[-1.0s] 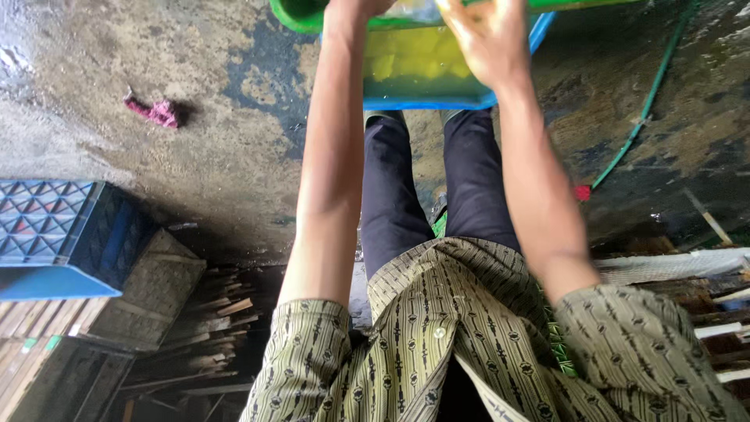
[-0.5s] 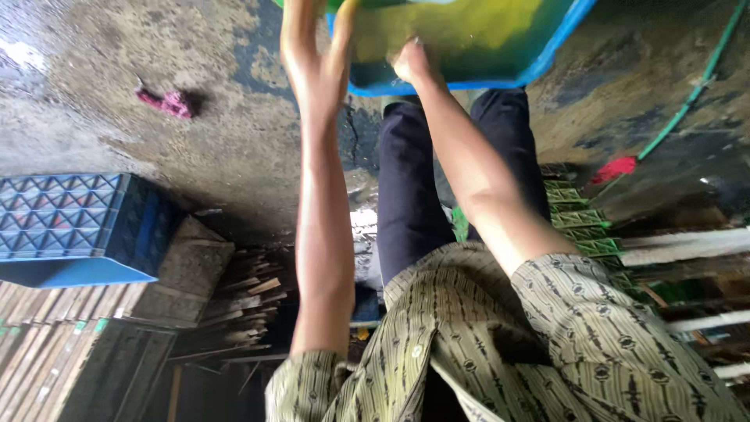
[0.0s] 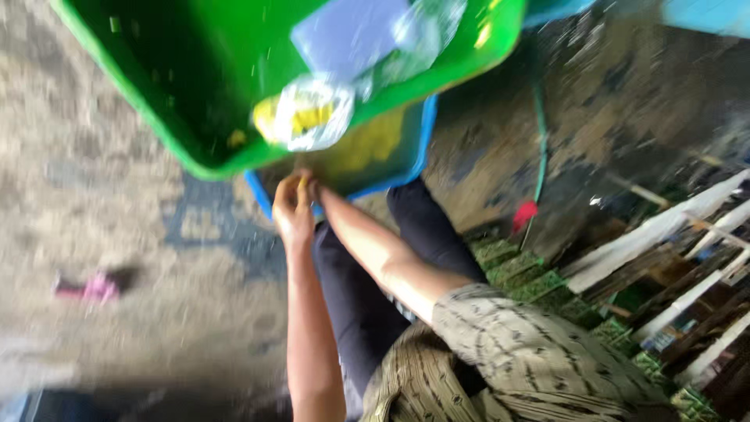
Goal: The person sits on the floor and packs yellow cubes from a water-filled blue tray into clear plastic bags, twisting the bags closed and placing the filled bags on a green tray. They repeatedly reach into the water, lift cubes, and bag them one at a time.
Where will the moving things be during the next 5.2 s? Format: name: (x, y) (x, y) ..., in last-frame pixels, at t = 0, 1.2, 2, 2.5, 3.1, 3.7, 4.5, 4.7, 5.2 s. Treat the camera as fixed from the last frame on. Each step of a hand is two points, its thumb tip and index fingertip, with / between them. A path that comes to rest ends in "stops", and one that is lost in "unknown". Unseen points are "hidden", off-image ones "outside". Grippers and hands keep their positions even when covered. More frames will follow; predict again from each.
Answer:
handful of yellow cubes: (305, 184) (480, 244) (623, 224) (636, 255) (631, 237) (655, 226) (624, 216) (623, 218) (633, 231)
left hand: (306, 171)/(306, 165) (443, 219)/(487, 185) (709, 195)/(659, 185) (680, 239)/(692, 185) (687, 224)/(667, 193) (728, 220)/(699, 196) (704, 210)/(680, 205) (700, 210)/(667, 204) (708, 223)/(676, 218)
right hand: (285, 182)/(296, 169) (452, 246)/(483, 209) (618, 230)/(610, 199) (670, 293)/(655, 213) (658, 248)/(654, 177) (626, 234)/(695, 166) (591, 218)/(626, 167) (594, 223)/(628, 173) (600, 241)/(633, 186)

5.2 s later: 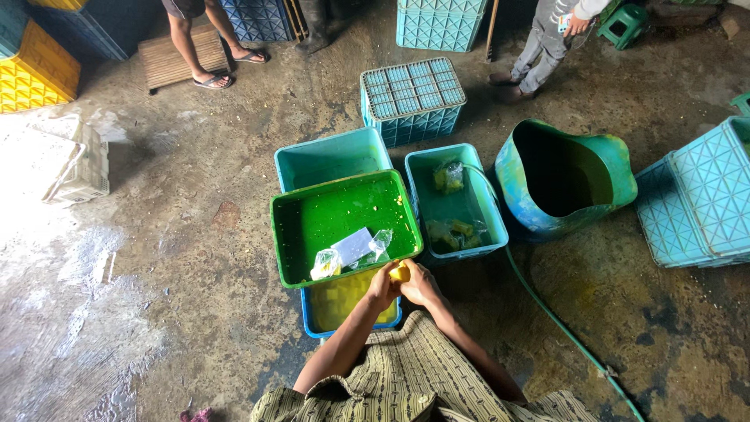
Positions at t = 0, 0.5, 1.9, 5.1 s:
handful of yellow cubes: (400, 273) (396, 274) (386, 280) hidden
left hand: (398, 253)/(407, 262) (393, 255)/(402, 263) (374, 262)/(384, 267) (358, 290)/(358, 294)
right hand: (392, 281)/(400, 260) (393, 283)/(399, 262) (378, 282)/(386, 268) (353, 315)/(361, 299)

